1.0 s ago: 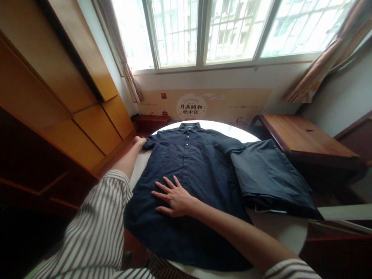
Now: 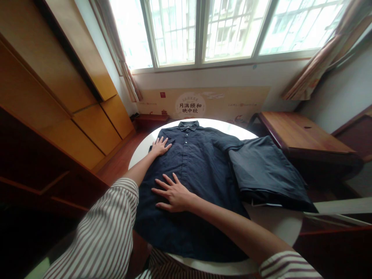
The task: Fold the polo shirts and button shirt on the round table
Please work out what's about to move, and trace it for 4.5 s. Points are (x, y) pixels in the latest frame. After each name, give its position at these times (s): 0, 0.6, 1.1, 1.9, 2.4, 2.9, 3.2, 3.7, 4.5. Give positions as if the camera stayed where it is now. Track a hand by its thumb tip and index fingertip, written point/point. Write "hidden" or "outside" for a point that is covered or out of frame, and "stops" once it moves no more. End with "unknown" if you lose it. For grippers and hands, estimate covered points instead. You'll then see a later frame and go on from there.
left hand: (171, 144)/(167, 138) (172, 145)/(171, 139) (172, 146)/(172, 140) (172, 147)/(172, 140) (159, 164)/(160, 159) (125, 219)/(140, 215) (123, 219)/(133, 216) (132, 222)/(142, 222) (190, 252)/(195, 248)
right hand: (156, 207)/(151, 189) (209, 138)/(213, 143) (225, 134)/(229, 136) (192, 144)/(199, 138) (216, 231)/(208, 207) (256, 252)/(235, 239) (258, 256)/(242, 249) (200, 166)/(199, 160) (214, 225)/(211, 228)

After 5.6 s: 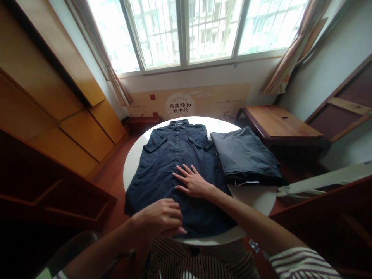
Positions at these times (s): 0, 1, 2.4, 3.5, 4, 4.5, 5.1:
navy short-sleeved button shirt: (178, 172) (179, 173) (179, 173) (177, 175) (175, 186) (176, 148) (179, 144)
left hand: (184, 226)/(179, 224) (199, 158)/(196, 148) (135, 219)/(145, 210) (112, 214)/(125, 206) (80, 227)/(95, 222) (109, 128)/(109, 130) (147, 122)/(147, 121)

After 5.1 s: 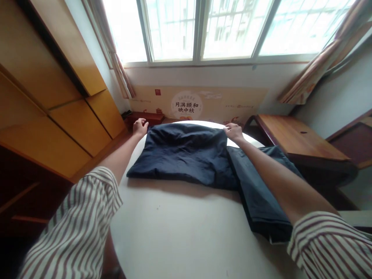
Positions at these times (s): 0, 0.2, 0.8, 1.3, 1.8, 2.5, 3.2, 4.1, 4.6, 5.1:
navy short-sleeved button shirt: (185, 155) (185, 159) (181, 167) (176, 250) (176, 250) (176, 250) (176, 250) (186, 262) (191, 204) (171, 157)
left hand: (149, 123)/(149, 122) (160, 147)/(161, 146) (134, 184)/(146, 181) (160, 193)/(169, 185) (167, 164)/(169, 154) (156, 204)/(165, 190) (149, 210)/(152, 190) (120, 202)/(122, 194) (207, 219)/(188, 189) (129, 154)/(148, 133)
right hand: (223, 129)/(222, 128) (212, 152)/(213, 152) (219, 197)/(215, 198) (188, 191)/(183, 181) (190, 165)/(194, 156) (165, 259)/(165, 216) (189, 232)/(188, 205) (134, 207)/(133, 179) unknown

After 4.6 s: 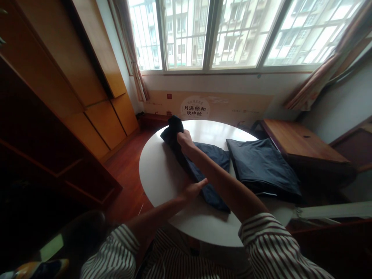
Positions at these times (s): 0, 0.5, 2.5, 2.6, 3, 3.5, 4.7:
navy short-sleeved button shirt: (199, 161) (194, 119) (189, 165) (189, 162) (192, 159) (192, 159) (191, 162)
left hand: (209, 178)/(196, 164) (159, 133)/(173, 119) (159, 137)/(156, 139) (159, 135)/(157, 136) (175, 144)/(175, 142) (183, 146)/(184, 143) (152, 153)/(149, 156)

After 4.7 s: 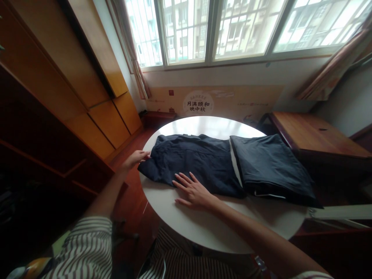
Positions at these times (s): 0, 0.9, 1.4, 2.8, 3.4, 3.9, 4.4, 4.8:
navy short-sleeved button shirt: (192, 161) (189, 161) (190, 161) (201, 160) (213, 162) (213, 165) (208, 167) (209, 167)
left hand: (152, 152)/(150, 155) (160, 135)/(158, 133) (173, 149)/(174, 143) (217, 176)/(221, 173) (205, 182)/(213, 172) (184, 182)/(195, 173) (184, 181)/(195, 178) (192, 185)/(204, 182)

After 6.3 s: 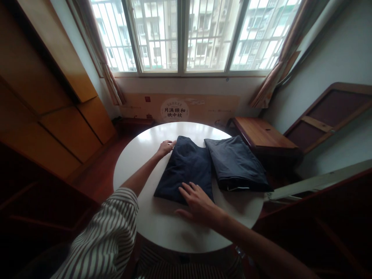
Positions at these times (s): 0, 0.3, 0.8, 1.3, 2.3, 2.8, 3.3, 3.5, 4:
navy short-sleeved button shirt: (187, 169) (186, 172) (177, 183) stops
left hand: (176, 142)/(174, 145) (177, 147)/(174, 149) (166, 148)/(168, 143) (170, 145)/(170, 146) (189, 163)/(188, 155) (191, 157)/(190, 149) (190, 155)/(190, 148) (186, 155)/(186, 148) (165, 163)/(165, 154)
right hand: (176, 213)/(177, 189) (190, 204)/(181, 192) (195, 187)/(195, 183) (200, 179)/(199, 169) unknown

